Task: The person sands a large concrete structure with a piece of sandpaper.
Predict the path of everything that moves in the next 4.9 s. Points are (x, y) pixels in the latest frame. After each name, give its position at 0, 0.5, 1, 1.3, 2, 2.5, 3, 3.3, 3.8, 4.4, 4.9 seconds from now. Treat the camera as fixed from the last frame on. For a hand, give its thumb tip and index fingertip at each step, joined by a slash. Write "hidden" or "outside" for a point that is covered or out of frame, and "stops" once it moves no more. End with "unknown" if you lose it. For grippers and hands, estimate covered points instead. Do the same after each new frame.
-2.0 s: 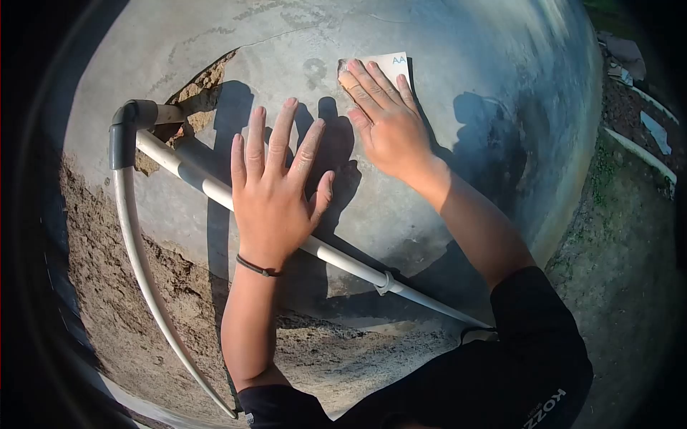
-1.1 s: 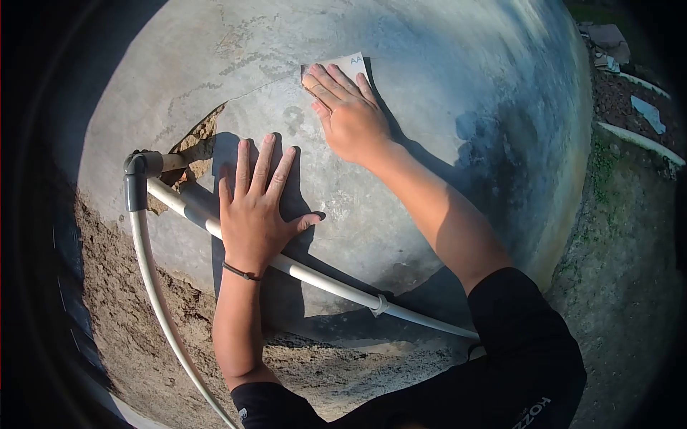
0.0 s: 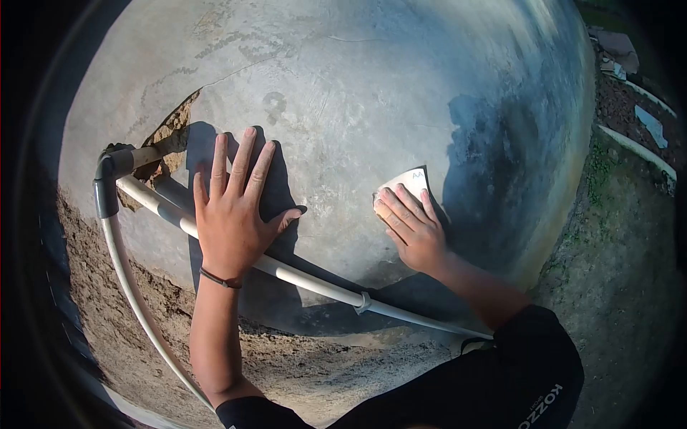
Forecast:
folded red sandpaper with white backing: (404, 195) (426, 235) (417, 248) (320, 103) (369, 170) (370, 191) (286, 138) (364, 201) (385, 219) (395, 240) (382, 224)
left hand: (291, 217)/(270, 143) (275, 226)/(261, 160) (268, 218)/(255, 167) (263, 214)/(249, 167) (258, 216)/(241, 182) (273, 229)/(251, 185) (248, 223)/(233, 184) (237, 220)/(219, 184) (233, 224)/(217, 192) (231, 221)/(213, 193) unknown
right hand: (389, 237)/(379, 213) (407, 264)/(400, 243) (398, 270)/(389, 248) (310, 153)/(292, 120) (356, 204)/(339, 174) (356, 225)/(340, 194) (273, 172)/(252, 140) (348, 227)/(331, 199) (378, 255)/(360, 232) (383, 274)/(368, 253) (367, 258)/(351, 232)

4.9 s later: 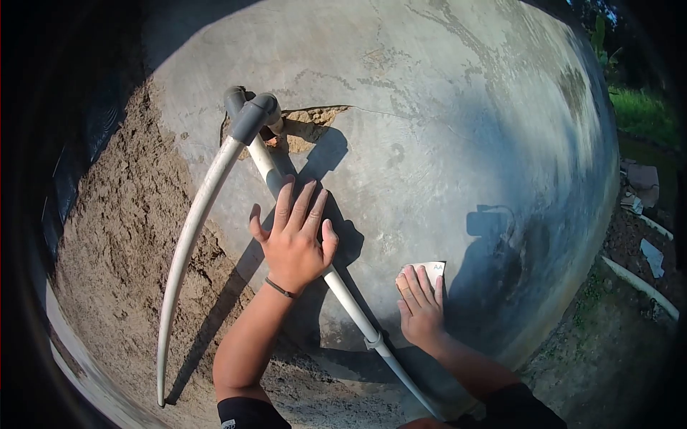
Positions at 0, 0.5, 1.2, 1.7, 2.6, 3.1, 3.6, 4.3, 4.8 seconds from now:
folded red sandpaper with white backing: (422, 279) (420, 284) (392, 128) (399, 168) (373, 157) (365, 138) (428, 330) (428, 300) (432, 306)
right hand: (398, 302)/(396, 276) (402, 298)/(396, 276) (376, 162)/(372, 131) (375, 211)/(373, 181) (352, 188)/(345, 156) (345, 167)/(338, 135) (432, 335)/(424, 326) (456, 288)/(428, 282) (479, 298)/(461, 278)

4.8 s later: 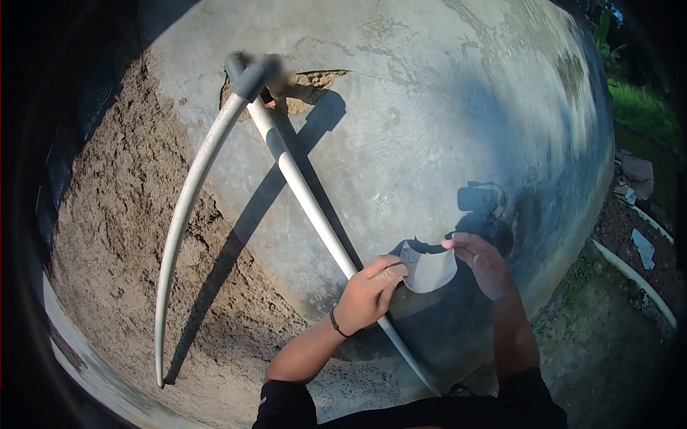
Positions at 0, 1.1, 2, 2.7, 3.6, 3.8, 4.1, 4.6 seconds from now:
folded red sandpaper with white backing: (428, 266) (397, 220) (396, 233) (358, 145) (382, 201) (379, 159) (425, 279) (370, 181)
left hand: (398, 280)/(406, 269) (314, 219)/(302, 180) (325, 217)/(311, 180) (326, 220)/(312, 184) (326, 217)/(314, 184) (325, 220)/(314, 186) (319, 222)/(315, 189) (309, 225)/(299, 193)
right hand: (473, 259)/(456, 240) (375, 251)/(368, 216) (372, 255)/(365, 227) (338, 171)/(328, 139) (361, 228)/(354, 196) (355, 184)/(348, 152) (407, 302)/(404, 280) (353, 209)/(343, 180)

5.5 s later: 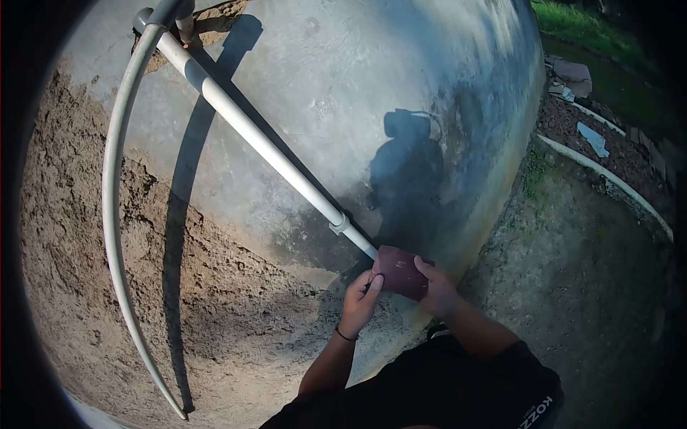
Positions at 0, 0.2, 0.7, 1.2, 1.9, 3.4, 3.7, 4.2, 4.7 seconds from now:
folded red sandpaper with white backing: (401, 272) (398, 299) (472, 299) (519, 246) (510, 96) outside outside outside outside
left hand: (380, 278)/(384, 268) (376, 296)/(383, 288) (453, 288)/(457, 253) (500, 241)/(499, 236) (459, 129)/(456, 117) (440, 95)/(436, 94) (406, 76)/(401, 60) outside outside
right hand: (415, 257)/(399, 256) (426, 285)/(401, 282) (478, 300)/(472, 296) (542, 246)/(518, 239) (512, 101)/(499, 91) outside outside outside outside

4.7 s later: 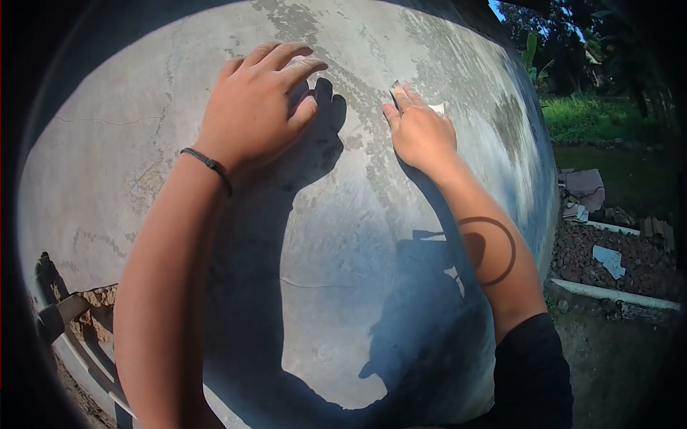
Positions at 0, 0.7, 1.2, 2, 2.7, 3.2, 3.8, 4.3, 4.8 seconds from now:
folded red sandpaper with white backing: (418, 107) (416, 65) (417, 65) (414, 44) (428, 103) (422, 70) (424, 40) (414, 45) (418, 87)
left hand: (297, 96)/(314, 64) (313, 116)/(317, 89) (356, 109)/(358, 83) (366, 107)/(365, 79) (368, 108)/(367, 82) (367, 112)/(367, 85) (384, 103)/(384, 76) (372, 101)/(372, 72) (370, 100)/(369, 73)
right hand: (389, 107)/(402, 89) (406, 58)/(411, 59) (403, 61)/(404, 58) (410, 46)/(410, 44) (416, 91)/(413, 78) (419, 71)/(420, 67) (421, 38)/(420, 38) (408, 47)/(406, 42) (402, 88)/(399, 71)

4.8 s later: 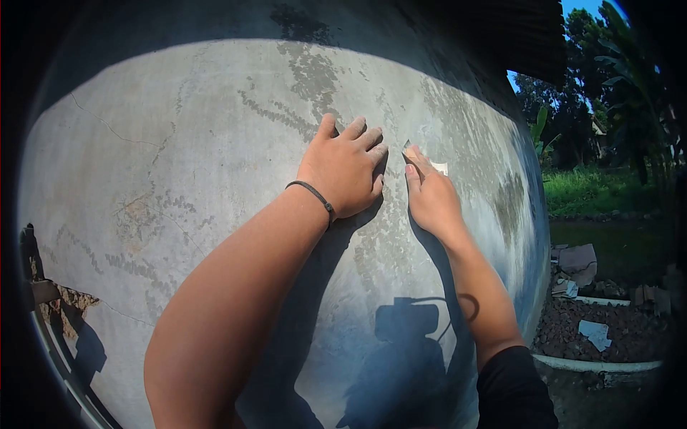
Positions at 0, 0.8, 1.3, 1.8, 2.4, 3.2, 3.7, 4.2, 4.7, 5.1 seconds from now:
folded red sandpaper with white backing: (425, 166) (425, 128) (428, 156) (426, 137) (439, 315) (431, 320) (440, 309) (438, 230) (445, 185) (448, 189)
left hand: (373, 176)/(378, 145) (384, 161)/(387, 130) (383, 163)/(384, 131) (378, 170)/(380, 139) (387, 180)/(381, 159) (371, 202)/(374, 166) (363, 209)/(363, 183) (369, 220)/(375, 190) (360, 165)/(377, 138) (369, 166)/(382, 134)
right hand: (408, 165)/(408, 146) (417, 128)/(415, 116) (420, 144)/(418, 132) (421, 137)/(419, 129) (435, 328)/(431, 305) (419, 337)/(422, 311) (434, 327)/(437, 296) (423, 251)/(426, 216) (427, 197)/(429, 172) (429, 202)/(432, 177)

